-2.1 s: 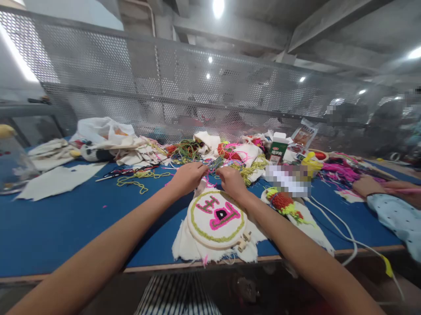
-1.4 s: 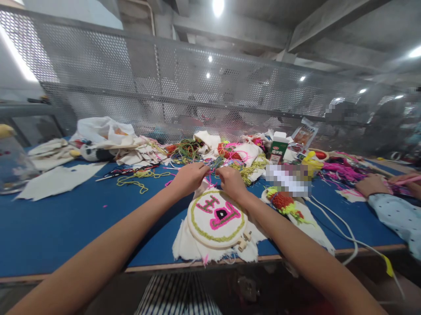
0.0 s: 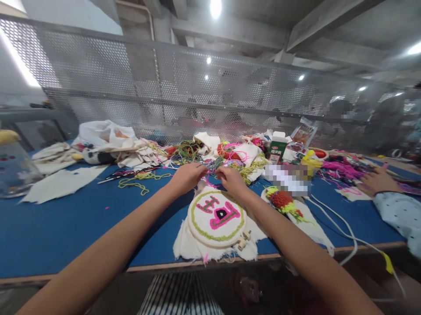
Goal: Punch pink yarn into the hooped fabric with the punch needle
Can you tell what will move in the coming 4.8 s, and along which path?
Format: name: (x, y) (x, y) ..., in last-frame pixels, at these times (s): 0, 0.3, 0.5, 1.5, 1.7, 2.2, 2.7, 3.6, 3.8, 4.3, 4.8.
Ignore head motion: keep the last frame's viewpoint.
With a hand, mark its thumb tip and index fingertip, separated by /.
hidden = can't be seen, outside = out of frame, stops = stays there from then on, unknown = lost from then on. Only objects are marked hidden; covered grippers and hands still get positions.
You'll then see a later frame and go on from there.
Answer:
pink punch needle: (205, 179) (204, 179) (204, 179) (208, 180) (208, 180) (203, 179) (205, 181) hidden hidden (222, 166) (216, 164)
pink yarn strand: (201, 179) (201, 179) (201, 179) (171, 183) (171, 183) (189, 187) (210, 177) (175, 183) (175, 182) (174, 183) (199, 183)
left hand: (206, 173)/(205, 170) (205, 173)/(204, 170) (206, 174)/(206, 172) (209, 175)/(209, 176) (207, 173)/(209, 173) (205, 168)/(205, 168) (207, 171)/(208, 172) (216, 181)/(219, 182) (217, 180)/(220, 182) (214, 177)/(219, 177) (207, 167)/(209, 164)
right hand: (220, 174)/(214, 175) (223, 175)/(216, 175) (221, 176)/(214, 176) (213, 177)/(212, 179) (212, 175)/(212, 178) (241, 155)/(249, 163) (258, 156)/(260, 165) (252, 159)/(256, 167) (253, 156)/(255, 161) (238, 149)/(228, 158) (238, 154)/(240, 159)

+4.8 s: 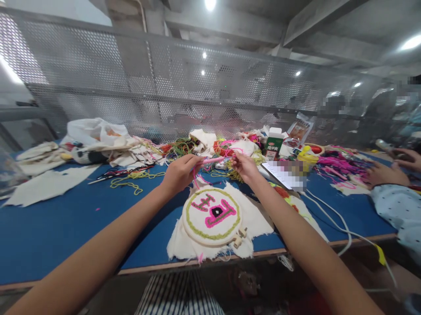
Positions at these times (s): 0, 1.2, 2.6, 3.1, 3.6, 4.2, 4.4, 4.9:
pink punch needle: (212, 161) (192, 153) (200, 164) stops
pink yarn strand: (194, 181) (176, 182) (182, 182) stops
thin wire needle threader: hidden hidden hidden hidden hidden (220, 163) (221, 162) (228, 158)
left hand: (201, 164)/(204, 161) (181, 161)/(181, 155) (188, 170)/(189, 164) (189, 171)/(190, 165) unknown
right hand: (234, 150)/(236, 155) (232, 151)/(226, 161) (255, 155)/(260, 156) (255, 156)/(263, 156) (248, 151)/(249, 150) (223, 164)/(220, 165) (224, 163)/(223, 166) (234, 159)/(234, 163)

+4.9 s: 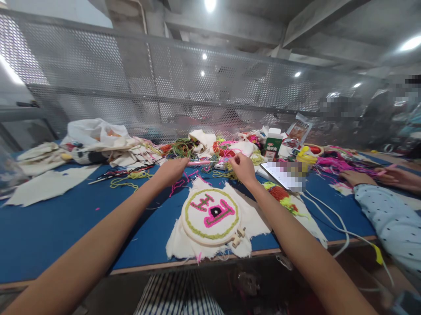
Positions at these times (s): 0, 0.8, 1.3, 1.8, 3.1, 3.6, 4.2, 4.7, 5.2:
pink punch needle: (199, 164) (199, 162) (200, 161) (198, 159) (192, 169) (202, 162) (179, 198) hidden hidden
pink yarn strand: (182, 182) (182, 182) (182, 182) (180, 183) (173, 184) (174, 182) (174, 185) (168, 179) (164, 179)
thin wire needle threader: (227, 158) (218, 162) (218, 162) (219, 165) (218, 173) (211, 175) (206, 182) hidden hidden
left hand: (186, 171)/(187, 165) (186, 171)/(187, 165) (187, 170)/(187, 164) (185, 166)/(184, 160) (184, 146)/(184, 143) (182, 100)/(185, 104) (171, 188)/(182, 179) (204, 183)/(205, 189) (201, 182)/(201, 187)
right hand: (233, 159)/(233, 163) (220, 164)/(222, 165) (219, 166)/(221, 164) (220, 168)/(222, 167) (221, 170)/(224, 168) (213, 177)/(212, 174) (208, 179)/(210, 177) (202, 173)/(206, 173) (201, 177)/(202, 178)

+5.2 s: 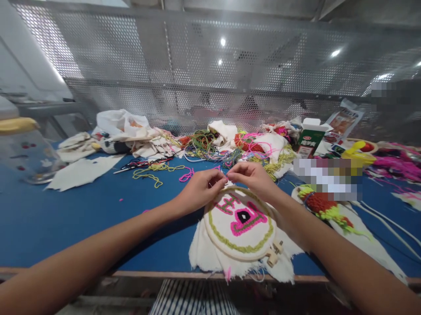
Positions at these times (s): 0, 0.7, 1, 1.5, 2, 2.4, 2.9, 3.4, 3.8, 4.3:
pink punch needle: hidden hidden hidden hidden hidden hidden hidden hidden (216, 183) (220, 192)
pink yarn strand: (187, 176) (189, 176) (189, 175) (188, 176) (187, 176) (187, 177) (186, 176) (180, 179) (202, 195) (205, 193)
left hand: (227, 181)/(227, 187) (230, 182)/(229, 185) (230, 181)/(231, 181) (230, 178)/(228, 182) (229, 179)/(228, 182) (229, 180)/(232, 180) (229, 176)/(229, 180) (225, 163)/(224, 169) (224, 165)/(223, 169) (219, 172)/(222, 175)
right hand: (228, 175)/(228, 177) (226, 174)/(232, 181) (226, 173)/(233, 183) (229, 172)/(226, 172) (228, 174)/(229, 180) (228, 172)/(233, 181) (231, 164)/(232, 178) (213, 183)/(214, 185) (226, 170)/(226, 171) (224, 175)/(224, 179)

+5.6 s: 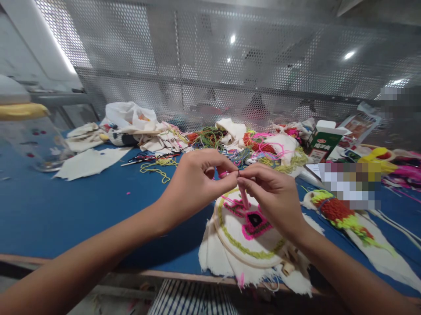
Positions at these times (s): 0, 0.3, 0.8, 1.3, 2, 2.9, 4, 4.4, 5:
pink punch needle: (244, 196) (245, 200) (245, 197) (245, 194) (246, 192) (247, 193) (249, 159) (266, 151) (266, 152)
pink yarn strand: (227, 199) (224, 197) (226, 197) (228, 198) (225, 179) (226, 180) (200, 172) (229, 168) (217, 171)
left hand: (235, 174)/(240, 178) (235, 172)/(240, 177) (234, 174)/(241, 178) (237, 174)/(242, 177) (240, 166)/(235, 170) (239, 166)/(233, 167) (243, 182)/(241, 166) (228, 173)/(225, 183) (216, 171)/(215, 168)
right hand: (238, 178)/(236, 181) (239, 177)/(241, 170) (244, 181)/(238, 180) (248, 175)/(246, 176) (326, 143)/(321, 144) (335, 165)/(334, 162) (250, 154)/(247, 155) (266, 145)/(266, 149) (269, 144)/(268, 148)

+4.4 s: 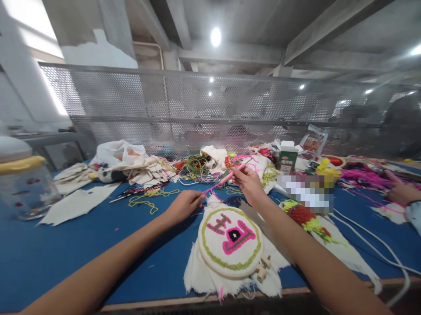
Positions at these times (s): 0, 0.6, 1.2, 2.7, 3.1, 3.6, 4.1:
pink punch needle: (234, 173) (234, 174) (236, 173) (244, 170) (240, 175) (255, 175) (255, 175)
embroidery hoop with white fabric: (231, 241) (231, 241) (231, 241) (230, 241) (234, 246) (234, 251) (233, 252)
pink yarn strand: (207, 191) (199, 195) (199, 195) (186, 201) stops
left hand: (207, 195)/(206, 205) (199, 194)/(198, 192) (198, 195)/(197, 192) (219, 212)/(215, 207) (221, 235)/(215, 208) (213, 210)/(215, 217) (224, 228)/(220, 220)
right hand: (232, 168)/(234, 171) (235, 168)/(235, 170) (236, 167)/(237, 170) (233, 172)/(239, 181) (224, 176)/(225, 183) (240, 171)/(240, 177) (242, 171)/(241, 177)

